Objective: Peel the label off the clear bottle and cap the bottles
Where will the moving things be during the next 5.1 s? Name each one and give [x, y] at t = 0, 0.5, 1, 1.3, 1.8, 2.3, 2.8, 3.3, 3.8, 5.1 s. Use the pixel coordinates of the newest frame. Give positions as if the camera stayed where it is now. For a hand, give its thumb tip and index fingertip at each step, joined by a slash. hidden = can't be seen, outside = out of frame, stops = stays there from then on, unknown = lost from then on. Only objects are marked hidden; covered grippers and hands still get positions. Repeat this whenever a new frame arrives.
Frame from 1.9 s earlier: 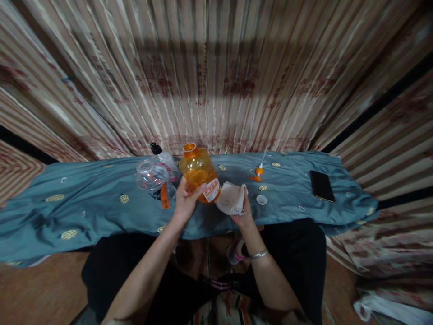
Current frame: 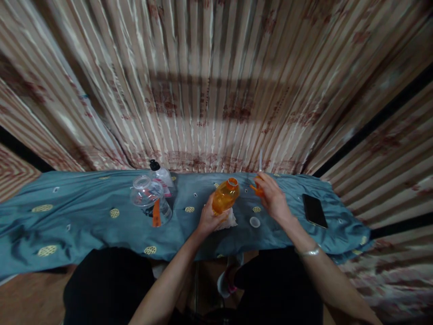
orange pump head with tube: [259, 187] [283, 191] [351, 204] [250, 169] [241, 176] stops

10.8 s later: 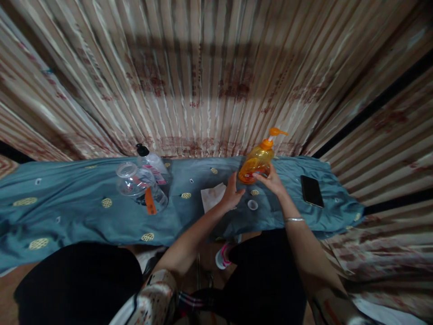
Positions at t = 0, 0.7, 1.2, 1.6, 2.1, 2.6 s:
white tissue: [212, 197] [212, 197] [212, 197] [212, 197] [201, 204] [204, 210]
small clear bottle with pink label: [155, 166] [155, 166] [155, 166] [152, 164] [170, 166] [212, 192]
black bottle cap: [142, 150] [142, 150] [142, 150] [142, 152] [168, 144] [219, 176]
left hand: [244, 185]/[241, 177] [184, 223]/[183, 205] [189, 222]/[193, 204] [213, 218]/[214, 207] [212, 218]/[214, 209] [204, 224]/[205, 214]
right hand: [252, 177]/[262, 162] [242, 207]/[253, 195] [171, 184]/[180, 164] [153, 171]/[152, 153] [165, 166]/[175, 156] [213, 191]/[222, 182]

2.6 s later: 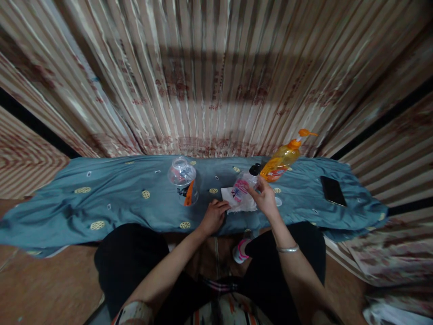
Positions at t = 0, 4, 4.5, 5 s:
black bottle cap: [255, 169] [248, 171] [272, 166] [263, 196]
left hand: [231, 216]/[231, 207] [241, 191]/[236, 183] stops
right hand: [246, 184]/[250, 177] [240, 173]/[247, 168] [266, 169]/[266, 164] [261, 199]/[259, 192]

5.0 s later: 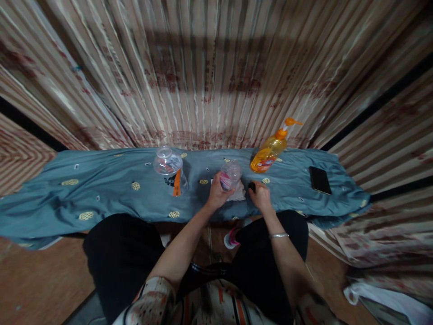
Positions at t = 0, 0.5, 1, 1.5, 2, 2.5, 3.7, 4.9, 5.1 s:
large clear bottle with orange label: [170, 170] [170, 170] [170, 170] [170, 171] [170, 170] hidden [187, 180] [197, 187] [200, 189]
left hand: [230, 181]/[226, 173] [236, 190]/[222, 172] [225, 201]/[211, 182] [186, 192]/[160, 178] [180, 186]/[168, 180] unknown
right hand: [250, 189]/[248, 183] [238, 188]/[248, 174] unknown

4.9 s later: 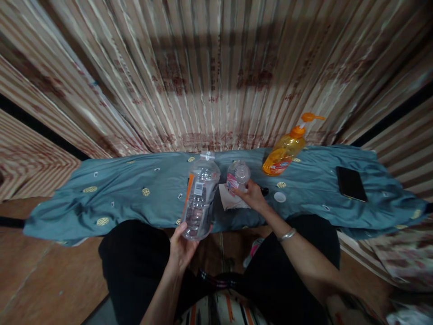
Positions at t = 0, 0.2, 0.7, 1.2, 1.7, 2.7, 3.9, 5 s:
large clear bottle with orange label: [201, 197] [204, 199] [209, 200] [213, 201] [213, 202] [202, 200] [196, 201] [197, 204]
left hand: [186, 221]/[191, 211] [186, 223]/[193, 217] [190, 225]/[195, 211] [197, 229]/[197, 212] [192, 225]/[197, 218] [187, 226]/[185, 213] [191, 228]/[166, 209] [196, 228]/[165, 209]

